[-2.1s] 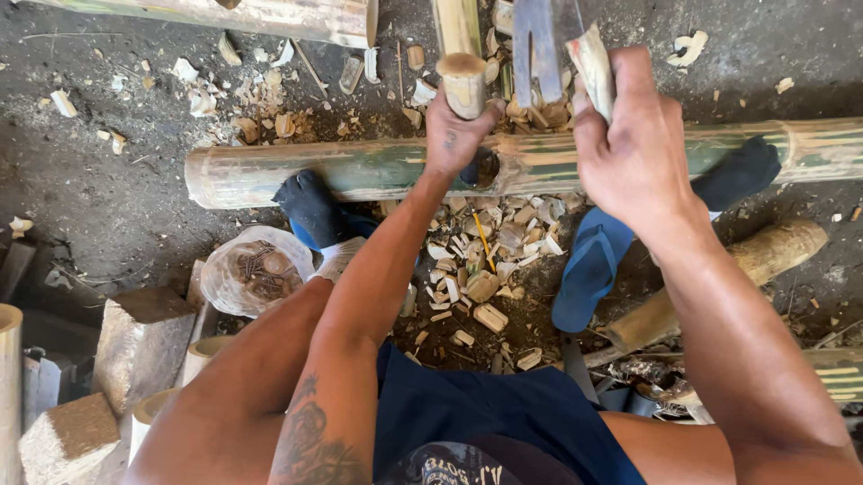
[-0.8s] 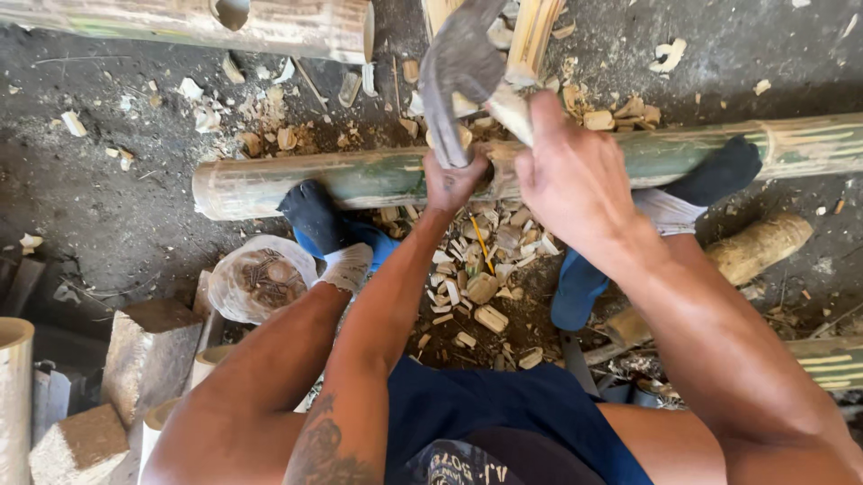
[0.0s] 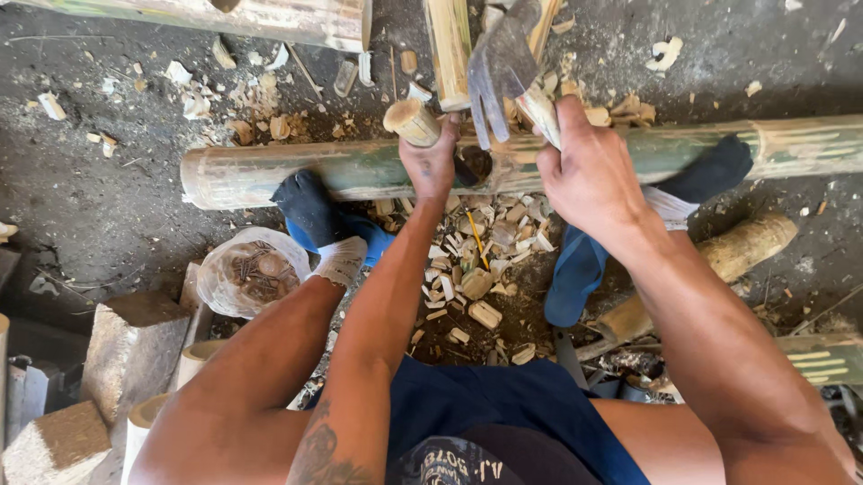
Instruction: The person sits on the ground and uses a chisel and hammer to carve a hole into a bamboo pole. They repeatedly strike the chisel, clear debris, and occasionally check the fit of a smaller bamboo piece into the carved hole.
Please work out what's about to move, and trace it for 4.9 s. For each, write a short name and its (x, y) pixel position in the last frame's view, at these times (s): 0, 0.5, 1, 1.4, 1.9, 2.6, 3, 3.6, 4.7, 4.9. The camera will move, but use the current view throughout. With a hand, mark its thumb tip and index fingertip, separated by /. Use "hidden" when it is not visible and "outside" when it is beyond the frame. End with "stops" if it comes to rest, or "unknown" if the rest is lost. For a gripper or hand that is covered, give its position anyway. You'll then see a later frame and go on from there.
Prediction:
claw hammer with wooden handle: (539, 113) (482, 124) (528, 105) (599, 135) (604, 149) (641, 165) (547, 165) (628, 153) (584, 177) (608, 160)
chisel with wooden handle: (429, 140) (432, 145) (451, 145) (470, 182) (531, 166) (482, 136) (484, 160) hidden (460, 131) (459, 129)
left hand: (453, 115)/(441, 116) (460, 129)/(446, 122) (493, 133)/(473, 119) (507, 170)/(487, 157) (542, 181)/(546, 148) (513, 139)/(504, 113) (514, 164)/(507, 140) (524, 165)/(527, 142) (483, 115)/(476, 101) (494, 120)/(485, 107)
right hand: (558, 147)/(562, 126) (498, 137)/(494, 113) (533, 143)/(538, 120) (602, 176)/(618, 153) (594, 178)/(600, 162) (627, 185)/(638, 171) (583, 211)/(593, 193) (635, 220)/(657, 194) (582, 206)/(596, 189) (603, 186)/(616, 169)

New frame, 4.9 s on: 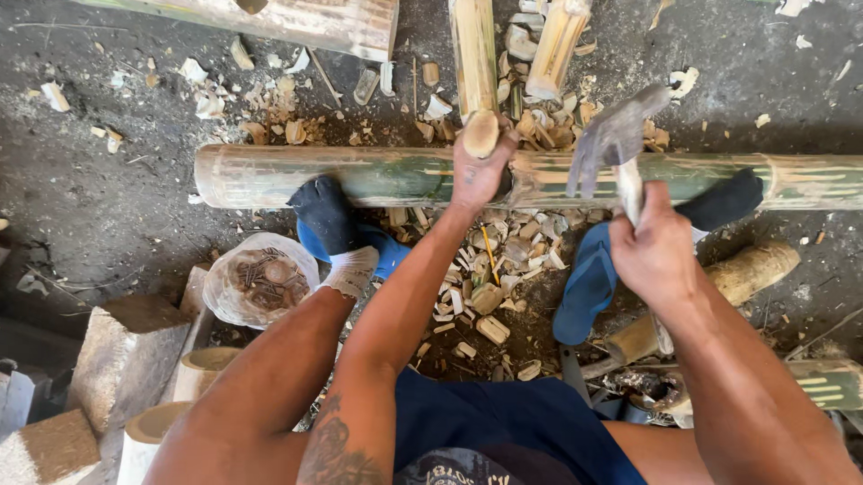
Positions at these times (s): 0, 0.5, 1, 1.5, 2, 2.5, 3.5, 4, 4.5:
claw hammer with wooden handle: (630, 186) (634, 163) (574, 134) (622, 122) (601, 140) (585, 190) (606, 204) (590, 231) (556, 266)
chisel with wooden handle: (480, 145) (486, 160) (495, 161) (505, 171) (501, 174) (498, 177) (473, 164) (470, 156) (506, 239)
left hand: (515, 139)/(508, 126) (514, 151)/(507, 134) (524, 158)/(511, 143) (526, 166)/(513, 146) (534, 178)/(525, 157) (531, 189)/(528, 175) (506, 181)/(508, 158) (508, 178)/(508, 152) (517, 237)/(526, 216)
right hand: (623, 211)/(638, 195) (630, 195)/(650, 174) (605, 181)/(617, 158) (643, 182)/(653, 159) (609, 189)/(623, 158) (591, 215)/(603, 195) (611, 241)/(624, 223) (590, 253)/(607, 235) (562, 279)/(575, 267)

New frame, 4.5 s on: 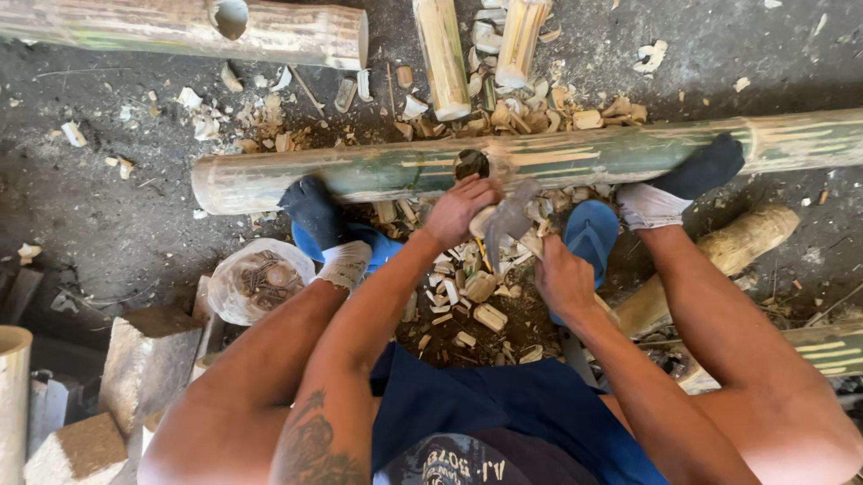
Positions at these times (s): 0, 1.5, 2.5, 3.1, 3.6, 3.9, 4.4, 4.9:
claw hammer with wooden handle: (534, 245) (533, 305) stops
chisel with wooden handle: (481, 222) hidden (451, 261) stops
long green bamboo pole with carved hole: (607, 156) (598, 148) (417, 159) (382, 158) (359, 161) (354, 169) stops
yellow pencil: (483, 256) hidden hidden hidden hidden hidden hidden (487, 134)
left hand: (492, 219)/(495, 197) (515, 204)/(524, 169) (361, 189)/(368, 132) (461, 198)/(479, 130) (441, 187)/(452, 120) (439, 189)/(447, 126) (417, 177)/(424, 113) (439, 194)/(442, 131)
right hand: (541, 258)/(551, 244) (546, 195)/(555, 162) (562, 195)/(560, 125) (529, 196)/(528, 130) (460, 221)/(466, 209) (470, 206)/(472, 205) (441, 216)/(450, 209) (521, 136)/(520, 141)

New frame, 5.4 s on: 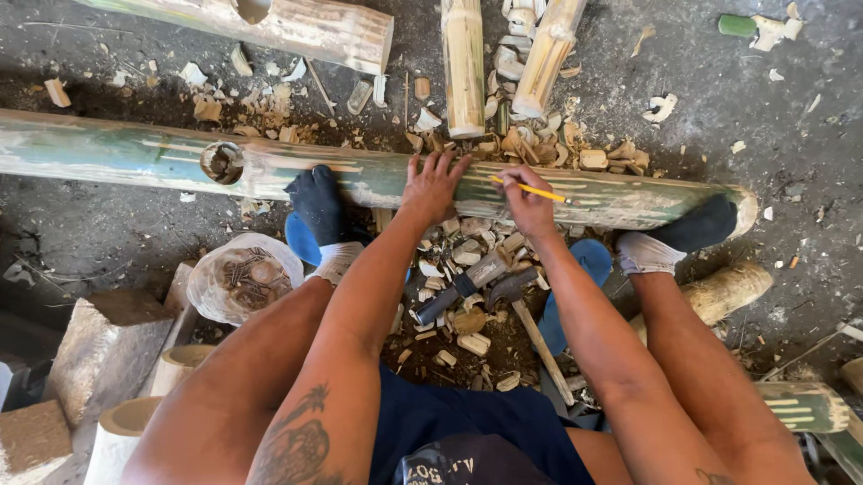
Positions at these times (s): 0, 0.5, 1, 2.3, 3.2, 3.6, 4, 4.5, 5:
yellow pencil: (529, 189) (530, 205) (517, 219) (555, 248) (525, 224) (514, 215) (512, 217) (511, 220) (483, 236)
short pale bamboo tube: (549, 57) (549, 57) (549, 57) (535, 115) (594, 127) (604, 121) (612, 121) (605, 116) (607, 129)
left hand: (452, 217)/(467, 153) (453, 217)/(469, 154) (453, 221)/(469, 158) (591, 67)/(528, 3) (602, 211)/(574, 84) (602, 209)/(576, 87) (603, 201)/(581, 82) (603, 197)/(577, 83) (605, 201)/(586, 86)
right hand: (503, 180)/(501, 180) (501, 194)/(505, 197) (497, 208)/(501, 209) (518, 244)/(544, 200) (498, 179)/(514, 151) (507, 184)/(518, 157) (504, 184)/(512, 156) (512, 198)/(516, 172) (475, 231)/(483, 220)

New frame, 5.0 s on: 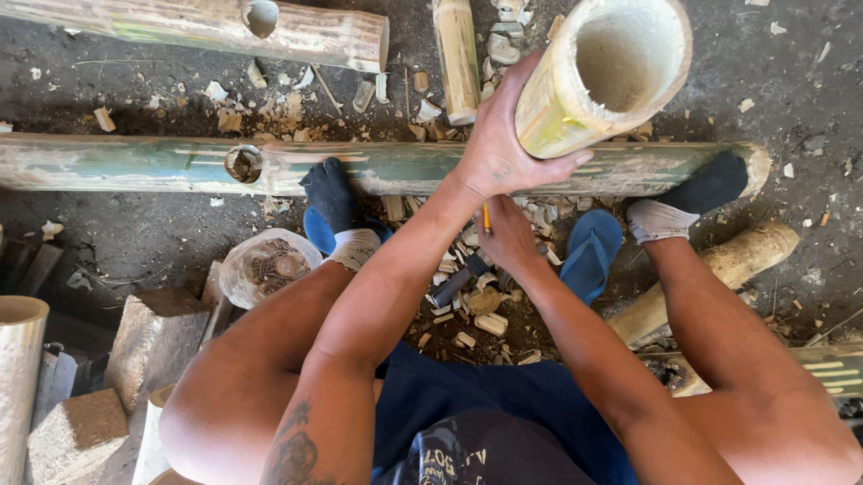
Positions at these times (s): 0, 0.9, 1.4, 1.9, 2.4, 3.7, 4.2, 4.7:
claw hammer with wooden handle: (542, 306) (542, 306) (542, 306) (542, 306) (542, 306) hidden (543, 273) (534, 298)
chisel with wooden handle: (467, 273) (467, 273) (467, 273) (467, 273) (467, 273) (467, 273) (487, 245) (484, 167)
yellow pencil: (485, 216) hidden hidden hidden (471, 83) (443, 245) stops
short pale bamboo tube: (583, 92) (579, 95) (581, 70) (536, 23) outside (537, 12) (561, 73) (561, 73)
left hand: (583, 157)/(547, 49) (582, 169)/(550, 64) (583, 155)/(550, 47) (576, 124)/(534, 12) (577, 76)/outside (519, 88)/(477, 75) (495, 267)/(485, 234) (505, 160)/(480, 142)
right hand: (478, 212)/(486, 201) (518, 190)/(522, 186) (543, 178)/(543, 182) (553, 135)/(553, 134) (494, 97)/(491, 96) (496, 227)/(494, 227) (520, 285)/(541, 269) (526, 288)/(541, 272)

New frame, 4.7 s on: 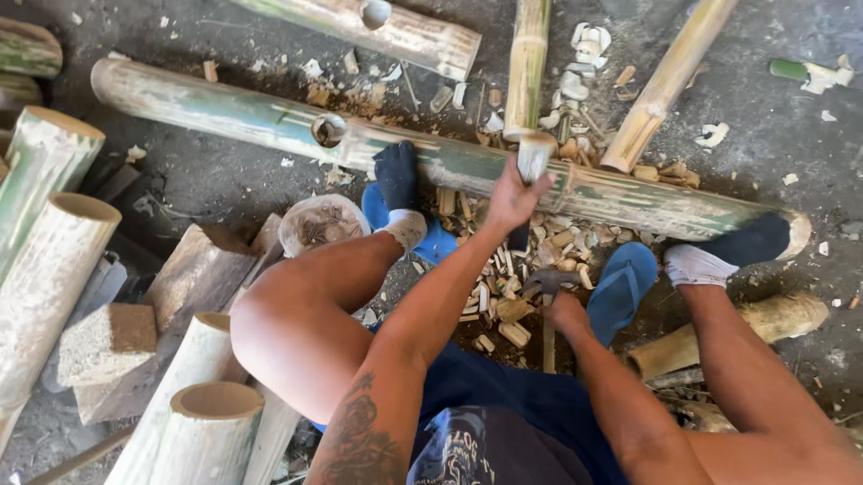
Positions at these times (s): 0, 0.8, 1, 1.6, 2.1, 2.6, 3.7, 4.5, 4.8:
claw hammer with wooden handle: (549, 317) (589, 229) (588, 226) (599, 43) outside outside (562, 164) (609, 209) (753, 199)
chisel with wooden handle: (526, 182) (485, 150) (490, 145) (495, 153) (470, 154) (482, 159) (473, 159) (582, 134) (586, 146)
left hand: (546, 179)/(525, 161) (498, 139)/(488, 129) (508, 137)/(502, 131) (518, 150)/(520, 144) (502, 147)/(496, 134) (513, 152)/(501, 138) (487, 154)/(479, 149) (598, 136)/(577, 105) (606, 163)/(609, 128)
right hand: (539, 310)/(555, 298) (579, 240)/(582, 240) (574, 242)/(579, 243) (610, 105)/(620, 74) (458, 90)/(471, 65) (441, 82)/(461, 51) (566, 203)/(584, 184) (587, 234)/(582, 247) (710, 235)/(710, 240)

